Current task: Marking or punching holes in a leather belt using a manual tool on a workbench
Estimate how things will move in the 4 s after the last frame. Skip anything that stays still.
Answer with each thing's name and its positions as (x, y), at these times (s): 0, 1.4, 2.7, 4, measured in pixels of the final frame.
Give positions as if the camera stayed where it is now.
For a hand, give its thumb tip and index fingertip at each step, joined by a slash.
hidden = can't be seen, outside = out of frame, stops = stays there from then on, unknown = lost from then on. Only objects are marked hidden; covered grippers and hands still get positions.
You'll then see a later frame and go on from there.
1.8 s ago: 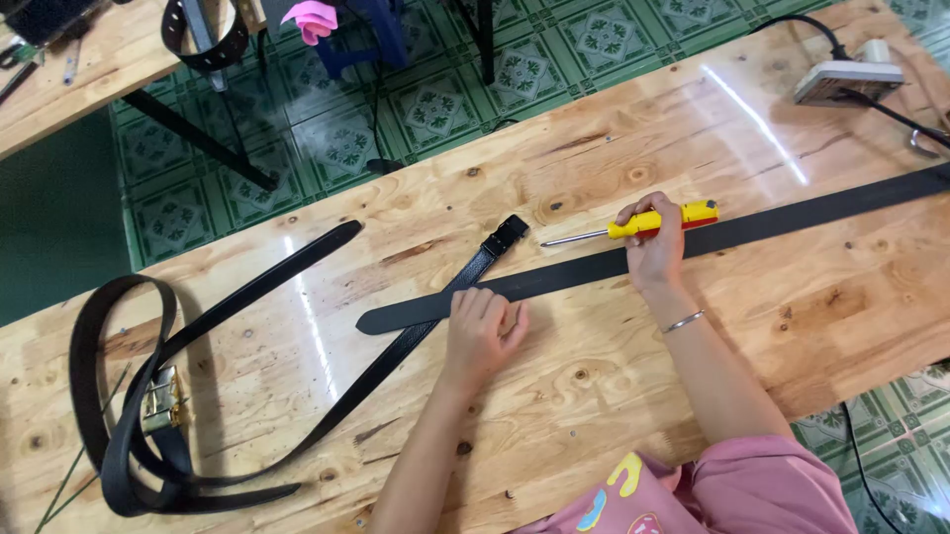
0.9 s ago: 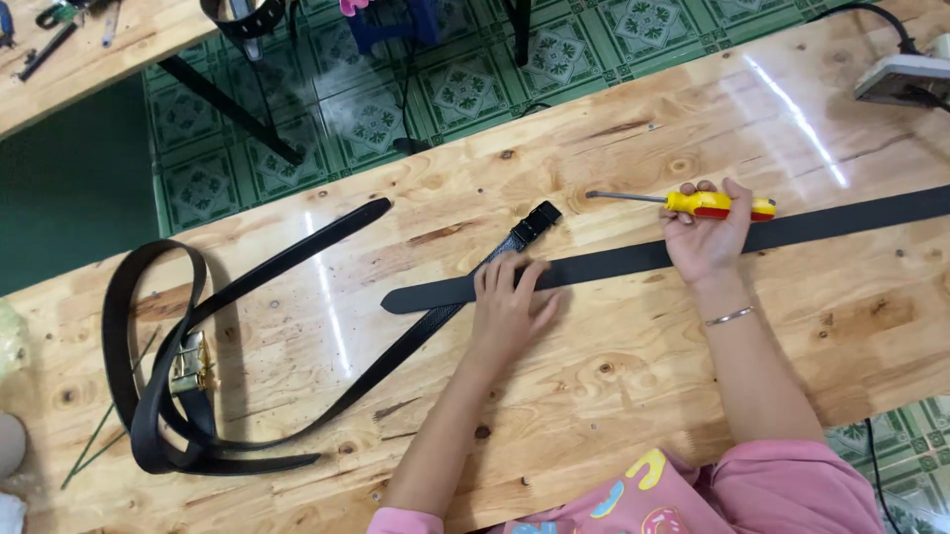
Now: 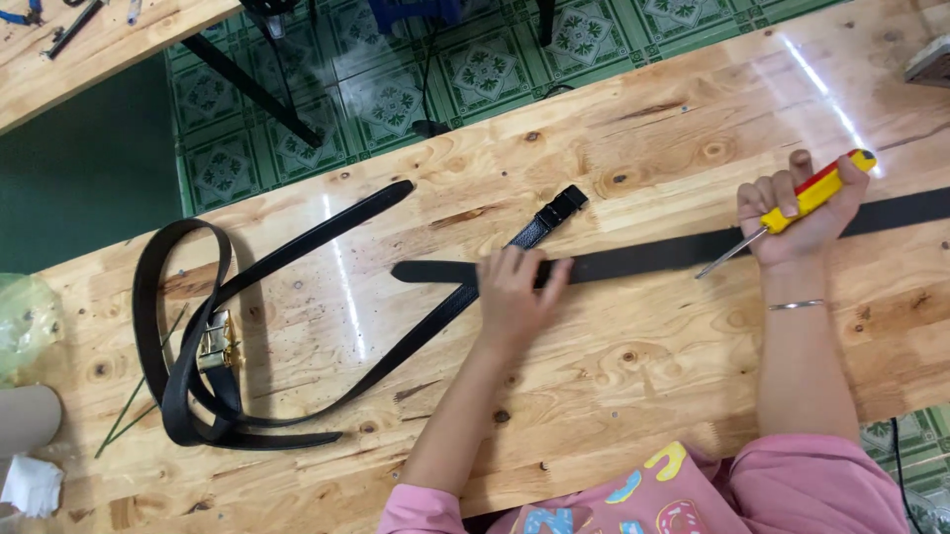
yellow and red screwdriver: (791, 209) (678, 193) (651, 215) (671, 208)
flat dark leather strap without buckle: (690, 249) (656, 213) (731, 211) (731, 211)
left hand: (571, 266)/(547, 262) (532, 244)/(532, 214) (554, 247)/(545, 241) (568, 253)/(546, 226)
right hand: (840, 162)/(797, 165) (699, 180)/(677, 180) (624, 213)/(642, 197) (655, 190)/(645, 202)

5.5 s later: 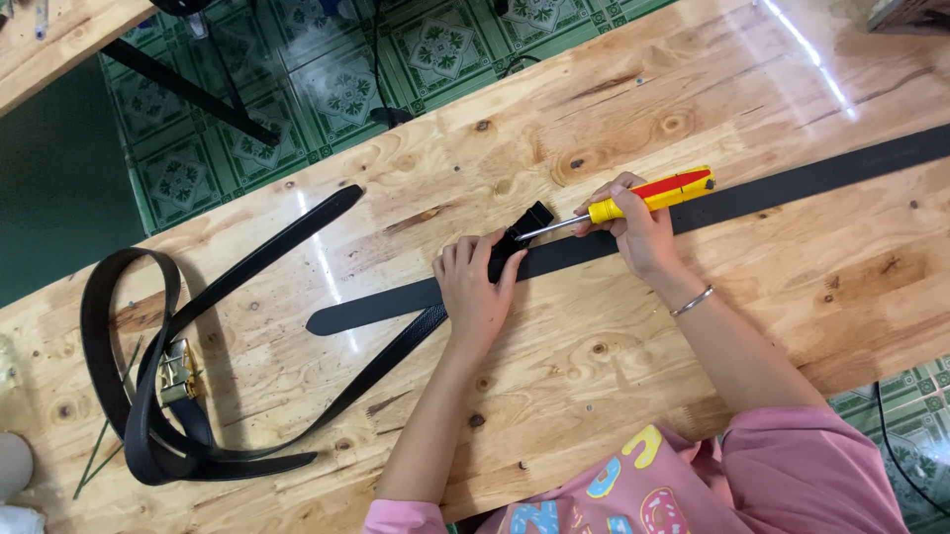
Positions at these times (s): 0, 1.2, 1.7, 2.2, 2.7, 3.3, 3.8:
yellow and red screwdriver: (623, 205) (623, 206) (620, 206) (624, 205) (632, 202) (653, 184) (652, 183)
left hand: (523, 251)/(502, 235) (525, 252)/(503, 237) (526, 251)/(503, 236) (526, 251)/(505, 234) (529, 250)/(517, 221) (526, 250)/(511, 250) (522, 251)/(501, 242)
right hand: (615, 189)/(602, 202) (613, 189)/(600, 202) (610, 189)/(598, 203) (615, 188)/(603, 201) (626, 180)/(614, 194) (663, 159)/(635, 174) (660, 159)/(634, 173)

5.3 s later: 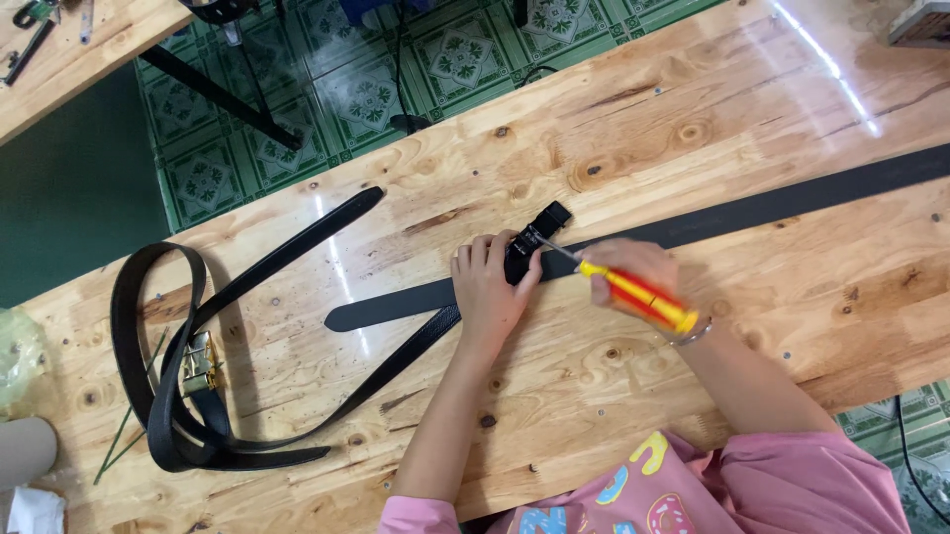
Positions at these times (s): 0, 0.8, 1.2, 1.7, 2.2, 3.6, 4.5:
yellow and red screwdriver: (619, 283) (620, 282) (617, 279) (619, 276) (627, 276) (648, 238) (643, 240)
left hand: (540, 253)/(513, 234) (548, 270)/(521, 280) (536, 264)/(530, 239) (533, 263)/(530, 238) (530, 259)/(527, 239) (526, 244)/(513, 227) (520, 247)/(507, 226)
right hand: (584, 278)/(585, 266) (589, 275)/(588, 260) (583, 272)/(585, 257) (584, 269)/(587, 256) (596, 257)/(596, 250) (619, 220)/(615, 224) (617, 220)/(615, 228)

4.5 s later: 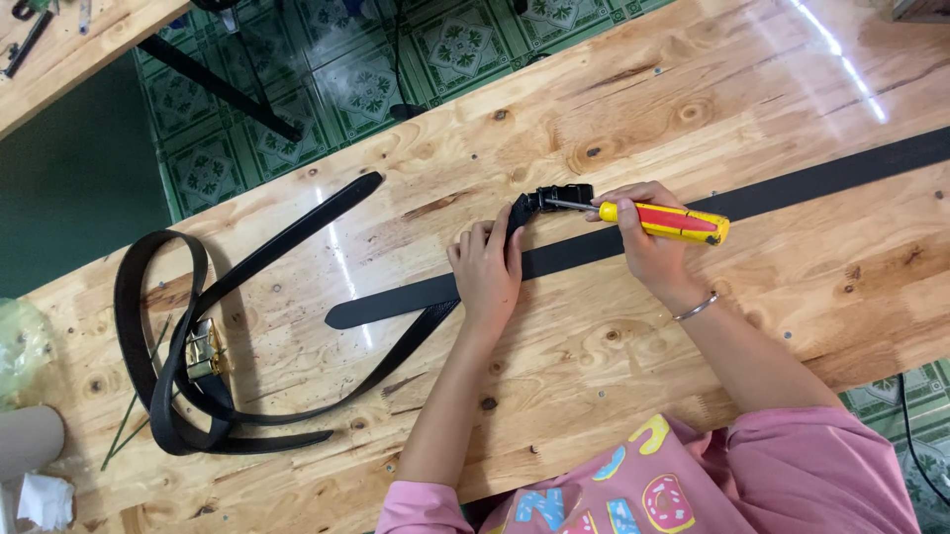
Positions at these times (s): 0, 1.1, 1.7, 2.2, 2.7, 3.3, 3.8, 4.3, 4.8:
yellow and red screwdriver: (644, 217) (620, 230) (588, 227) (703, 488) (692, 467) (571, 197) (562, 203) (554, 204) (601, 204)
black belt with black buckle: (393, 357) (388, 351) (383, 342) (381, 349) (363, 352) (356, 357) (358, 357) (365, 355) (376, 351)
left hand: (521, 228)/(507, 208) (534, 237)/(525, 213) (539, 242)/(532, 216) (537, 241)/(528, 213) (526, 240)/(519, 217) (526, 244)/(519, 220) (528, 244)/(517, 220) (527, 239)/(510, 216) (529, 237)/(509, 226)
right hand: (618, 197)/(616, 205) (612, 222)/(602, 200) (585, 235)/(550, 198) (616, 344)/(575, 304) (690, 511)/(606, 457) (560, 225)/(553, 199) (552, 240)/(544, 214) (543, 239)/(533, 211) (572, 226)/(553, 188)

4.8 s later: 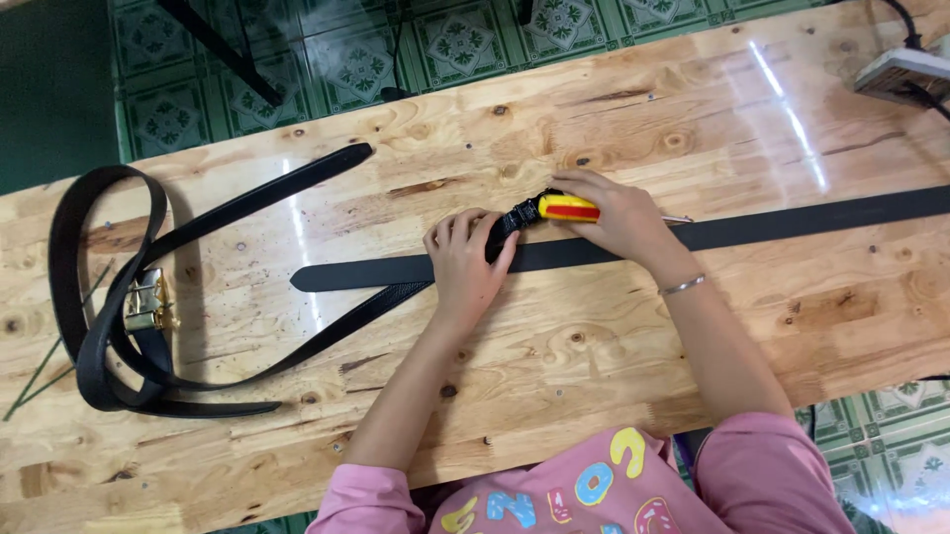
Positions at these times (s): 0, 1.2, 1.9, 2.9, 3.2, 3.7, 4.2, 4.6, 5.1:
yellow and red screwdriver: (588, 211) (554, 194) (553, 190) (681, 126) (682, 128) (689, 134) (695, 133) (699, 137) (638, 136)
left hand: (516, 232)/(498, 219) (514, 233)/(505, 217) (519, 232)/(532, 203) (537, 220)/(540, 211) (543, 226)/(540, 214) (535, 219)/(538, 198) (531, 221)/(516, 190) (528, 232)/(508, 175) (493, 201)/(502, 186)
right hand: (558, 228)/(545, 188) (541, 228)/(531, 199) (532, 233)/(520, 201) (674, 95)/(679, 76) (681, 97)/(687, 79) (723, 90)/(675, 118) (734, 106)/(677, 121) (731, 105)/(685, 124) (641, 108)/(641, 125)

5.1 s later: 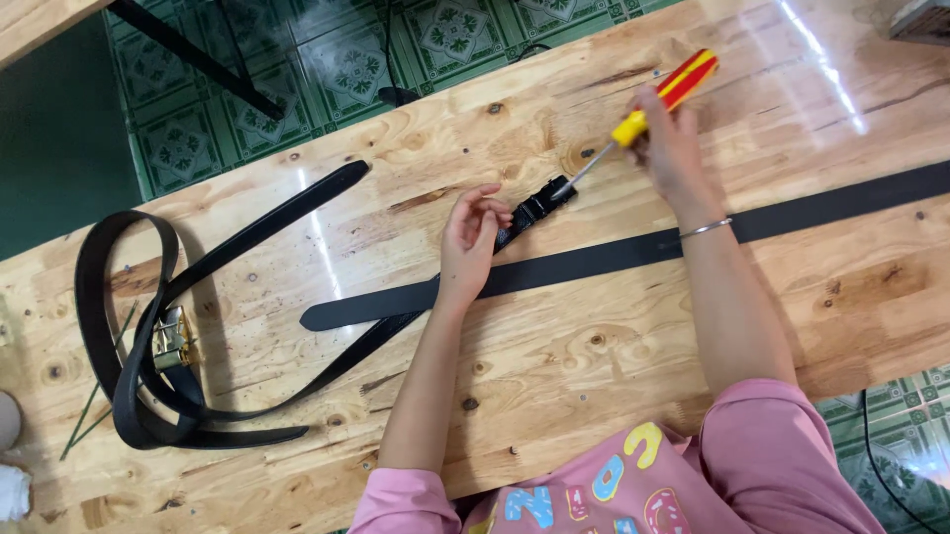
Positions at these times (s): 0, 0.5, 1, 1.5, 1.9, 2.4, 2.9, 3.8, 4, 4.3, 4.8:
yellow and red screwdriver: (641, 119) (618, 133) (615, 133) (610, 134) (598, 145) (649, 118) (675, 97) stops
left hand: (492, 208)/(499, 190) (514, 220)/(524, 206) (529, 221)/(528, 196) (536, 232)/(542, 215) (556, 247)/(557, 228) (533, 228)/(533, 201) (448, 199)/(456, 181) (500, 230)/(498, 202) (486, 217)/(482, 192) (434, 195)/(464, 186) (447, 206)/(457, 176)
right hand: (642, 89)/(645, 105) (593, 124)/(608, 133) (626, 106)/(611, 136) (612, 101)/(603, 134) (594, 114)/(591, 143) (682, 73)/(653, 83) (715, 71)/(667, 91) stops

